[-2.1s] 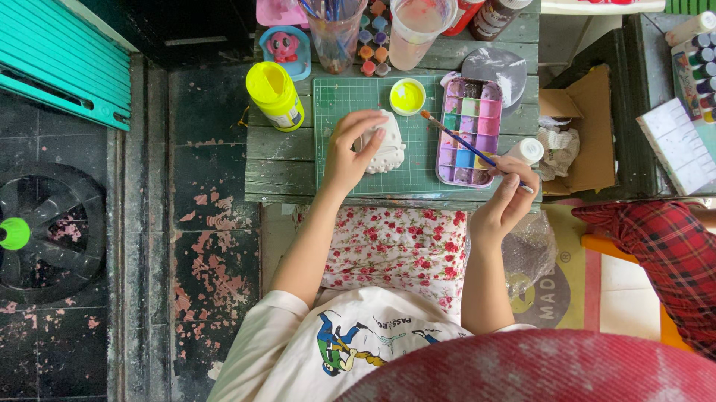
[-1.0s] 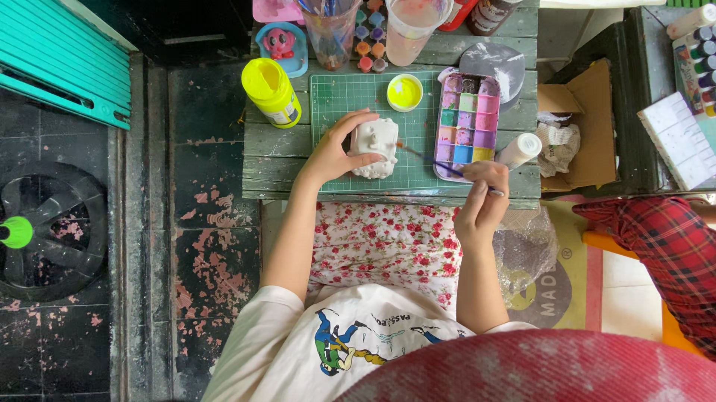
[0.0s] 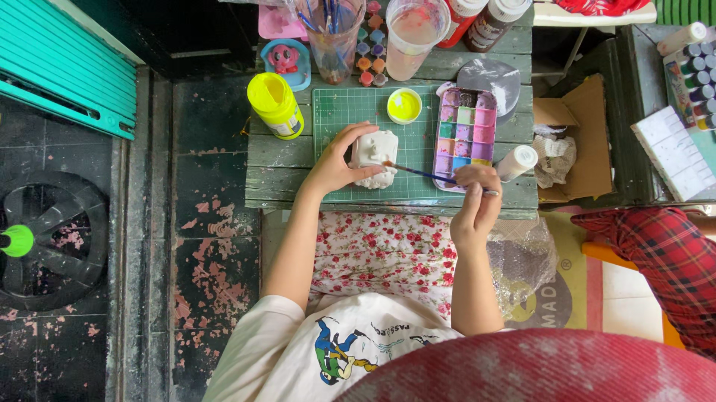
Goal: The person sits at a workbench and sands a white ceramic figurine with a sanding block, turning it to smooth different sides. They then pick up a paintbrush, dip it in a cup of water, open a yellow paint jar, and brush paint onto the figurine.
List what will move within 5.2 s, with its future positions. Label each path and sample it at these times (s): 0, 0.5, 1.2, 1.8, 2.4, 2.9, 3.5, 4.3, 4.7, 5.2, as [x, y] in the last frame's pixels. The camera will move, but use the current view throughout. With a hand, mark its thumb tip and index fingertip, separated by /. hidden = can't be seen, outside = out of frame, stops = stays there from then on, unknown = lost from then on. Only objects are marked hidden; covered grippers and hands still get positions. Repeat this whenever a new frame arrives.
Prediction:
white ceramic figurine: [376, 159] [376, 159] [380, 158] [377, 158] [375, 160] [376, 160] [381, 157] [389, 168] [390, 173] [390, 174]
blue paintbrush with orange bristles: [434, 176] [433, 179] [444, 170] [411, 206] [420, 203] [436, 210] [450, 192] [447, 191] [468, 187] [473, 171]
left hand: [380, 172]/[375, 129] [380, 173]/[375, 130] [385, 170]/[365, 129] [370, 194]/[362, 129] [368, 196]/[356, 133] [380, 190]/[358, 131] [399, 178]/[368, 126] [401, 194]/[377, 155] [400, 200]/[374, 163] [400, 202]/[375, 166]
right hand: [471, 180]/[460, 177] [470, 181]/[457, 180] [481, 190]/[469, 187] [441, 220]/[437, 220] [438, 217]/[432, 217] [466, 212]/[460, 213] [487, 194]/[477, 195] [501, 198]/[490, 200] [509, 185]/[498, 188] [516, 176]/[502, 181]

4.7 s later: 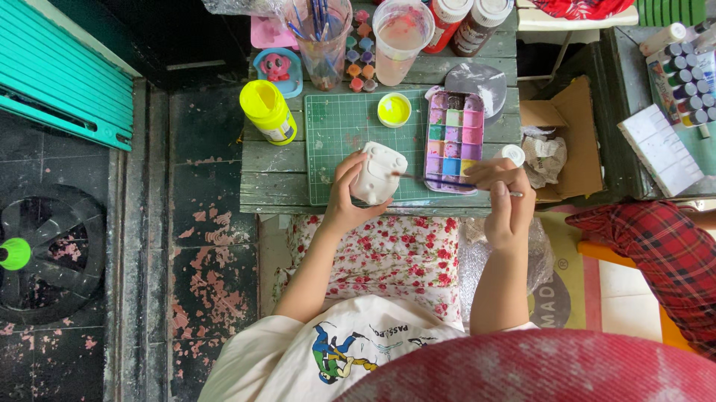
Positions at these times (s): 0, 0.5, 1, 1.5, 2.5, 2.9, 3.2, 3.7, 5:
white ceramic figurine: [378, 173] [379, 173] [378, 170] [367, 160] [368, 158] [365, 158] stops
blue paintbrush with orange bristles: [452, 183] [456, 167] [455, 167] [429, 163] [397, 187] [385, 201] [410, 118] outside [416, 84]
left hand: [390, 199]/[362, 164] [389, 201]/[363, 166] [388, 198]/[375, 172] [385, 180]/[370, 154] [387, 187]/[349, 139] [373, 195]/[336, 144] [355, 187]/[341, 148] [329, 178]/[328, 157] [327, 142]/[301, 96]
right hand: [491, 180]/[481, 184] [496, 171]/[484, 177] [500, 172]/[489, 176] [467, 169]/[460, 170] [428, 200]/[427, 201] [417, 199]/[415, 204] [472, 142]/[460, 139] [413, 44]/[405, 33] [457, 116]/[452, 108]

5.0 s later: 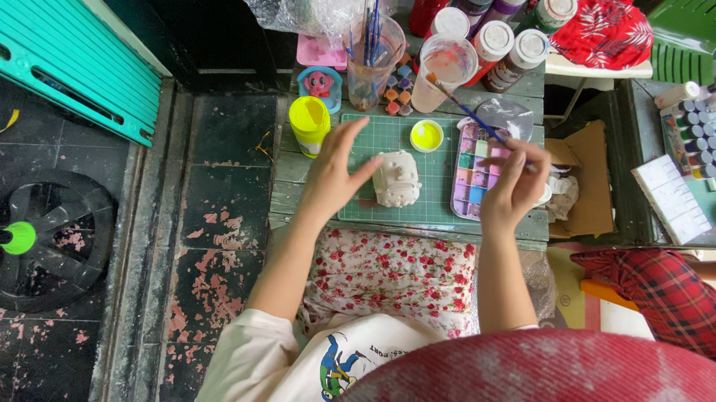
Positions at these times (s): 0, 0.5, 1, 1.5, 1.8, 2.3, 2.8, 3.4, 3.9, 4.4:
blue paintbrush with orange bristles: [479, 121] [464, 87] [442, 59] hidden hidden hidden hidden hidden hidden hidden
left hand: [382, 164]/[364, 119] [377, 58]/[374, 49] [360, 5]/outside [370, 41]/[363, 19] [366, 72]/[360, 60] [369, 64]/[367, 57] [383, 19]/[382, 3] [387, 68]/outside [391, 50]/outside outside
right hand: [517, 154]/[511, 146] [508, 110]/[494, 105] [474, 78]/[470, 68] [401, 42]/[411, 3] [393, 63]/[380, 55] [384, 70]/[385, 59] [380, 50]/[388, 36] [407, 1]/outside outside outside

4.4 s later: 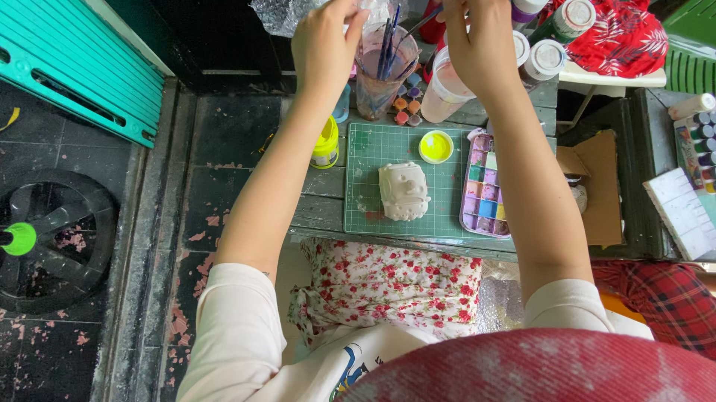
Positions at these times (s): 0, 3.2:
blue paintbrush with dark tip: [426, 19] [469, 71]
left hand: [367, 13]/[360, 13] [386, 28]/[373, 5]
right hand: [453, 3]/[451, 0] [490, 78]/[487, 76]

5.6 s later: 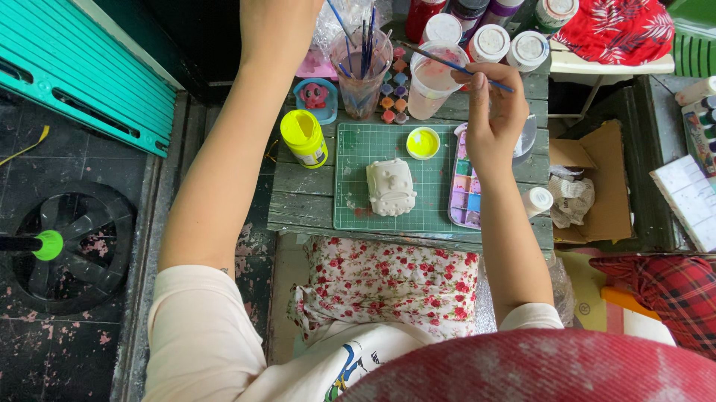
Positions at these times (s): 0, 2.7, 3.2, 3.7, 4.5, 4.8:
clear-handled paintbrush: hidden hidden hidden hidden [387, 80] [360, 127]
left hand: [316, 19]/outside [384, 10]/outside [365, 97]/[335, 5] [364, 89]/[331, 19] [360, 93]/[327, 19] [312, 112]/[280, 69]
right hand: [477, 77]/[474, 71] [379, 32]/outside [364, 14]/[371, 18] [359, 35]/[372, 34] [397, 55]/[401, 71] [350, 134]/[359, 133]

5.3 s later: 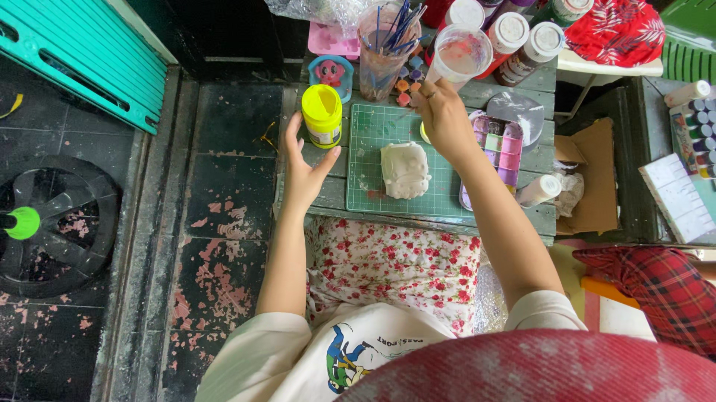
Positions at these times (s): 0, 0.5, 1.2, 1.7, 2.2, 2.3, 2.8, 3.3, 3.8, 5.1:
neon yellow paint jar: [322, 115] [322, 115] [342, 149] [340, 154] [439, 186] [455, 186] [501, 191] [495, 188] [480, 181] [420, 176]
clear-handled paintbrush: [416, 94] [420, 107] [432, 130] [558, 173] [588, 224] [604, 237] [603, 256] [604, 233] [610, 237] hidden
left hand: [336, 149]/[299, 113] [344, 132]/[305, 106] [360, 158]/[335, 126] [369, 160]/[331, 131] [445, 186]/[439, 161] [461, 188]/[459, 160] [500, 198]/[514, 167] [493, 194]/[506, 163] [476, 186]/[485, 155] [444, 185]/[421, 150]
right hand: [410, 102]/[412, 102] [425, 121]/[423, 117] [435, 132]/[429, 129] [573, 181]/[568, 179] [598, 240]/[597, 236] [619, 258]/[618, 252] [587, 242]/[602, 244] [613, 232]/[615, 236] [634, 247]/[631, 249] [548, 232]/[551, 226]

